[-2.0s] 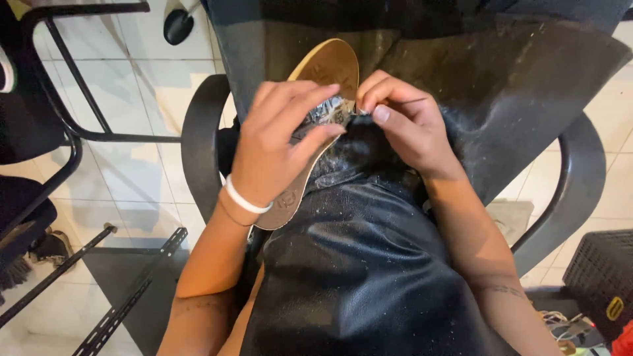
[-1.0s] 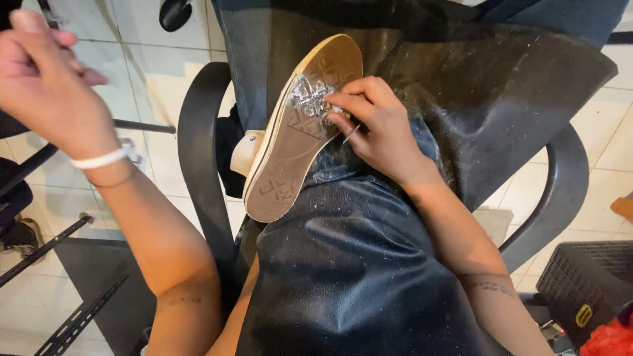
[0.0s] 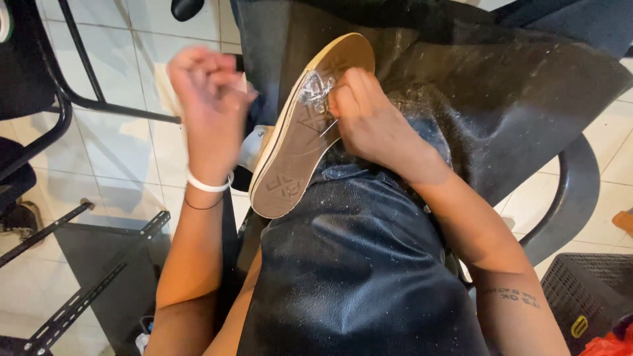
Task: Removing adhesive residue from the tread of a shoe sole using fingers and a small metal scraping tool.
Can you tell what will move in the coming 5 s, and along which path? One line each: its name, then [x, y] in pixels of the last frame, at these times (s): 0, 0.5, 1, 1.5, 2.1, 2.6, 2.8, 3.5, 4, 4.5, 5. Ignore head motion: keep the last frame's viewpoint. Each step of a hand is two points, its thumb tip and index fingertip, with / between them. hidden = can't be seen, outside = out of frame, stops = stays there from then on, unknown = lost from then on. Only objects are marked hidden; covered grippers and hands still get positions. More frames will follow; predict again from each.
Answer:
sneaker with brown tread sole: [305, 129] [306, 118] [285, 92] [281, 91] [282, 94] [293, 93] [294, 94] [294, 88] stops
thin metal scraping tool: [329, 128] [326, 126] [323, 125] [320, 124] [289, 106] [354, 82] [360, 82] [387, 86] [355, 69] [346, 68] [337, 68]
left hand: [237, 99]/[210, 56] [289, 107]/[282, 77] [203, 87]/[205, 82] [255, 87]/[242, 61] [256, 88]/[245, 60] [263, 85]/[255, 55] [264, 85]/[253, 54] [326, 102]/[328, 94] [164, 79]/[195, 97] [280, 119]/[274, 118] [191, 65]/[124, 10]
right hand: [349, 101]/[343, 112] [354, 115]/[362, 121] [342, 88]/[336, 88] [300, 77]/[285, 70] [292, 73]/[301, 73] [350, 84]/[359, 84] [348, 76]/[373, 73] [346, 109]/[336, 110] [352, 84]/[333, 84] [312, 143]/[292, 122] [354, 65]/[337, 57]

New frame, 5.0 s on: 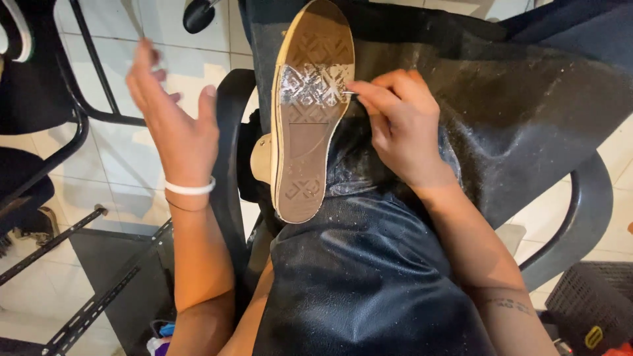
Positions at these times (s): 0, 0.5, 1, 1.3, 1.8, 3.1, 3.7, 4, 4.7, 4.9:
left hand: [207, 89]/[146, 43] [308, 129]/[273, 71] [307, 128]/[273, 71] [306, 129]/[271, 73] [326, 144]/[277, 80] [316, 132]/[284, 77] stops
right hand: [367, 89]/[350, 83] [368, 67]/[334, 75] [359, 71]/[325, 81] [369, 72]/[331, 73] [348, 69]/[327, 89] [361, 83]/[336, 105] [357, 81]/[331, 95] [357, 80]/[332, 93] [358, 83]/[336, 99] [359, 101]/[340, 105]

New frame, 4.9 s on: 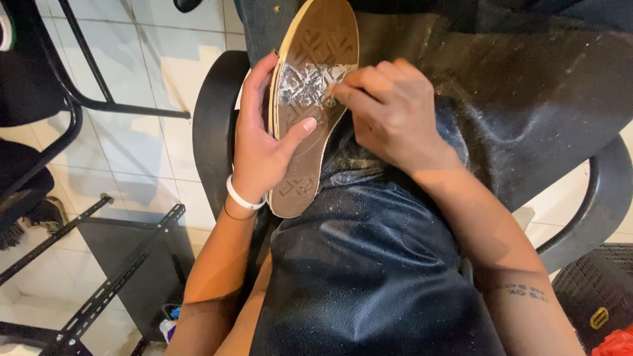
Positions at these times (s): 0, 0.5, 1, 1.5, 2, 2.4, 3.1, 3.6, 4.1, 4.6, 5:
sneaker with brown tread sole: [309, 106] [303, 97] [300, 95] [301, 97] [279, 125] hidden hidden hidden hidden hidden hidden
thin metal scraping tool: hidden [329, 78] [319, 78] [317, 78] [403, 73] hidden hidden hidden hidden hidden hidden
left hand: [313, 117]/[274, 58] [308, 108]/[258, 53] [307, 106]/[257, 55] [311, 108]/[259, 58] [273, 152]/[204, 64] unknown
right hand: [357, 84]/[335, 89] [358, 81]/[337, 78] [353, 90]/[328, 83] [337, 85]/[322, 79] [419, 83]/[406, 82] unknown

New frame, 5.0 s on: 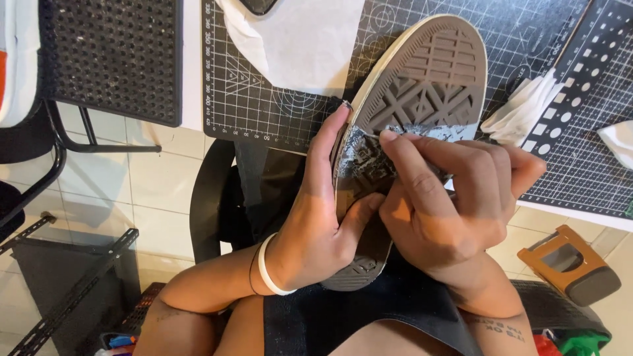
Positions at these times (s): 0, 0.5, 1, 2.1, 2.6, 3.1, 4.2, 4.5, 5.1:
thin metal scraping tool: [373, 136] [370, 135] [365, 131] [366, 135] [366, 130] [365, 135] [362, 138] [366, 128] [361, 147]
left hand: [373, 192]/[340, 113] [369, 192]/[337, 114] [371, 192]/[339, 112] [364, 192]/[338, 113] [366, 187]/[337, 111] [366, 186]/[337, 111] [366, 192]/[337, 114] [361, 187]/[339, 115] [362, 197]/[337, 123]
right hand: [430, 147]/[388, 131] [426, 139]/[388, 133] [421, 127]/[387, 127] [422, 160]/[384, 133] [414, 148]/[381, 128] [414, 160]/[381, 132] [414, 144]/[375, 136] [414, 145]/[380, 128] [414, 161]/[375, 145]

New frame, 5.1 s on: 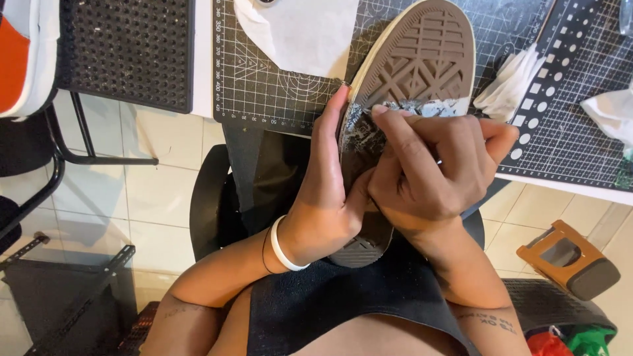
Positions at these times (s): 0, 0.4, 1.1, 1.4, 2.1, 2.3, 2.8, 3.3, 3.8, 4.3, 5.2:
thin metal scraping tool: [368, 111] [365, 116] [366, 114] [364, 119] [364, 123] [367, 114] [366, 120] [360, 119] [366, 114] stops
right hand: [417, 119]/[381, 108] [419, 123]/[377, 116] [414, 117]/[377, 116] [428, 128]/[378, 115] [414, 142]/[379, 119] [416, 140]/[383, 114] [410, 138]/[380, 117] [406, 145]/[372, 119] [410, 136]/[378, 112] [409, 126]/[380, 114] [405, 144]/[379, 115]

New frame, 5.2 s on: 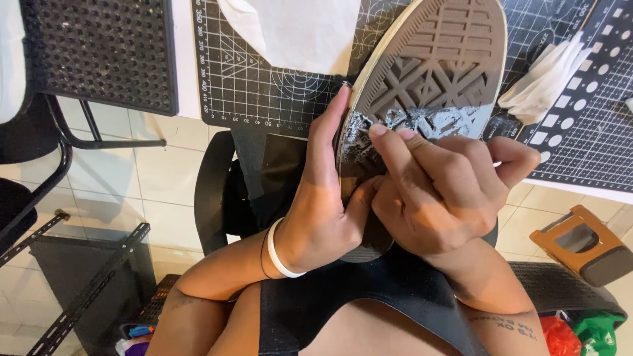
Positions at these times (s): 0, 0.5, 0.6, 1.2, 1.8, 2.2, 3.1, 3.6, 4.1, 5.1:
sneaker with brown tread sole: [409, 117] [400, 127] [400, 127] [400, 127] [400, 127] [400, 127] [401, 151] [434, 177] [433, 179] [434, 170]
thin metal scraping tool: [366, 130] [382, 140] [391, 142] [406, 151] [408, 162] [409, 165] [431, 173] [443, 177] [437, 177] [436, 179]
left hand: [373, 174]/[342, 96] [359, 172]/[347, 135] [367, 151]/[360, 132] [257, 207]/[260, 234] [288, 166]/[275, 145] [379, 121]/[358, 133] [399, 242]/[337, 144] [427, 258]/[396, 133] [428, 257]/[396, 134] [430, 254]/[387, 130]
right hand: [411, 162]/[382, 127] [441, 137]/[404, 129] [436, 135]/[417, 128] [446, 143]/[424, 135] [440, 158]/[423, 142] [439, 166]/[419, 142] [503, 171]/[491, 170] [492, 160]/[471, 169] [485, 175]/[446, 171] [498, 180]/[442, 175]

